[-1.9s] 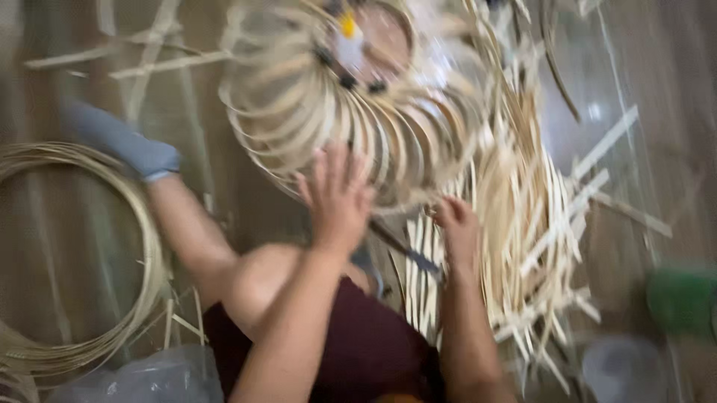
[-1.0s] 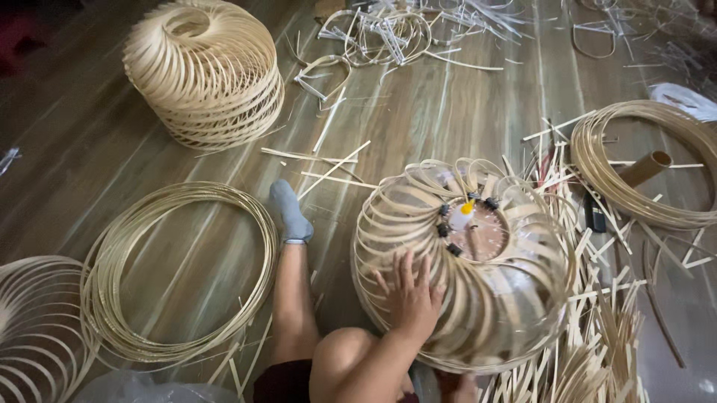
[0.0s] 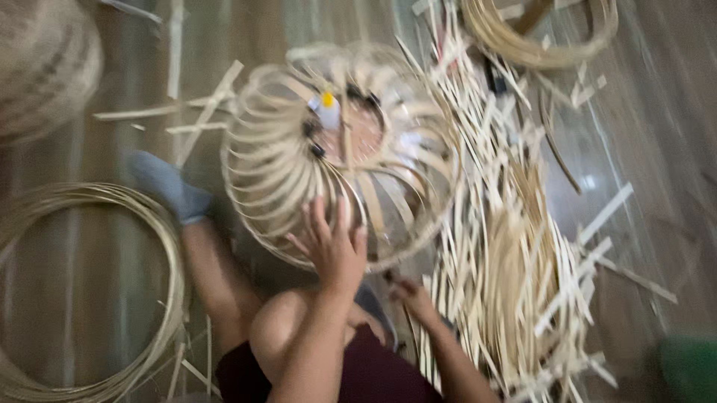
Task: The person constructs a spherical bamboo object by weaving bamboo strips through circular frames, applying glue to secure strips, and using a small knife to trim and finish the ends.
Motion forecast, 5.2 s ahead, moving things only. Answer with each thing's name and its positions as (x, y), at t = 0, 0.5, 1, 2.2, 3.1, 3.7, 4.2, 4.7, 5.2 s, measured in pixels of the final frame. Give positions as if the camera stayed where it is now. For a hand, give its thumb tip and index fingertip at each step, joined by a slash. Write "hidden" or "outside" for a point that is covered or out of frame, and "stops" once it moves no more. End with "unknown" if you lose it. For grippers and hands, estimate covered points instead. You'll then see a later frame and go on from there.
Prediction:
round woven bamboo frame: (342, 154) (326, 153) (336, 153) (332, 155) (326, 154) (315, 163) stops
thin bamboo strip: hidden hidden hidden hidden (485, 286) (435, 296) (416, 294) (395, 276) (410, 229)
thin bamboo strip: hidden hidden hidden hidden (497, 286) (442, 290) (422, 295) (398, 276) (414, 228)
left hand: (363, 230)/(342, 198) (355, 235)/(342, 201) (363, 229)/(352, 198) (360, 232)/(350, 202) (369, 236)/(367, 218) (403, 253)/(403, 252) (391, 253)/(396, 243) (370, 242)/(370, 233) (334, 220)/(327, 200)
right hand: (393, 289)/(391, 282) (470, 288)/(477, 284) (469, 291)/(470, 288) (486, 302)/(492, 305) (511, 336)/(513, 334) (466, 338)/(462, 335) (459, 307)/(458, 296) (407, 285)/(399, 285) (411, 244)/(409, 240)

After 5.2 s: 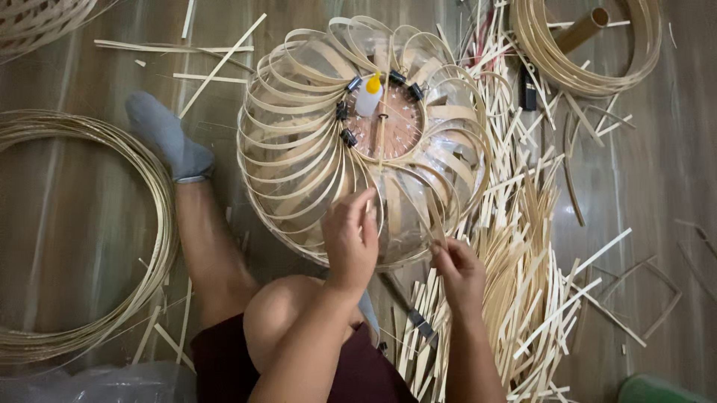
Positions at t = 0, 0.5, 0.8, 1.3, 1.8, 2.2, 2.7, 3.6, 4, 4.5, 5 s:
round woven bamboo frame: (363, 143) (361, 143) (359, 141) (355, 141) (353, 138) (351, 136) (350, 138) stops
thin bamboo strip: (437, 233) (419, 212) (417, 210) (421, 207) (418, 204) (418, 202) (414, 200) (424, 222) (414, 206) stops
thin bamboo strip: (441, 233) (424, 212) (422, 211) (426, 208) (424, 205) (423, 204) (420, 203) (492, 245) (461, 228) (457, 225) (456, 225)
left hand: (371, 213)/(369, 191) (369, 214)/(381, 180) (370, 214)/(381, 179) (373, 215)/(383, 180) (375, 215)/(385, 175) (379, 211)/(386, 174) (373, 210)/(382, 174) (381, 202)/(380, 167) stops
right hand: (435, 249)/(433, 243) (421, 224)/(421, 215) (415, 220)/(418, 210) (422, 214)/(423, 205) (417, 211)/(420, 201) (415, 209)/(418, 199) (416, 208)/(419, 198) (448, 206)/(449, 197) (423, 197)/(422, 186) (421, 194)/(419, 180) (418, 191)/(417, 178)

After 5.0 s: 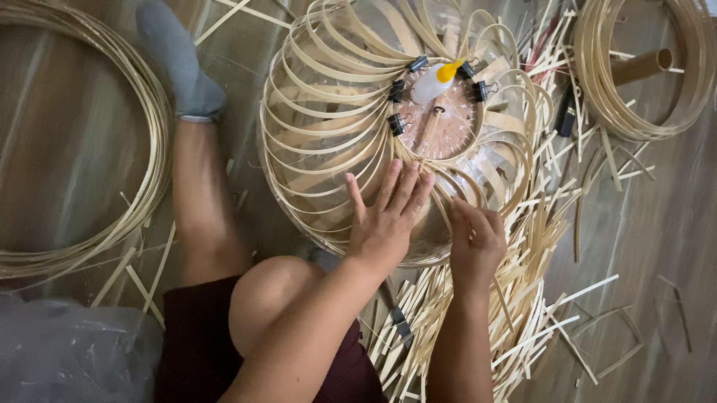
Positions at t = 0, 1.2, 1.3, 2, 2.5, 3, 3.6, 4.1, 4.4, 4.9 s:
round woven bamboo frame: (397, 130) (412, 142) (414, 143) (421, 149) (418, 142) (414, 143) (415, 138) (412, 133) stops
thin bamboo strip: (447, 224) (471, 273) (473, 276) hidden hidden hidden hidden (471, 254) (475, 267) hidden
thin bamboo strip: (486, 260) (502, 308) (498, 299) (452, 183) (461, 184) (465, 193) (464, 207) (511, 285) (520, 290) (453, 220)
left hand: (406, 211)/(428, 173) (411, 219)/(435, 186) (410, 219)/(435, 187) (426, 233)/(428, 192) (430, 229)/(435, 194) (413, 224)/(438, 190) (415, 225)/(439, 192) (416, 222)/(441, 187) (417, 221)/(442, 186) (420, 218)/(428, 191)
right hand: (455, 211)/(460, 198) (496, 318)/(498, 314) (537, 310)/(534, 312) (431, 187)/(456, 170) (445, 188)/(462, 178) (454, 194)/(463, 187) (456, 207)/(459, 197) (482, 235)/(481, 234) (510, 298)/(516, 296) (449, 219)/(452, 204)

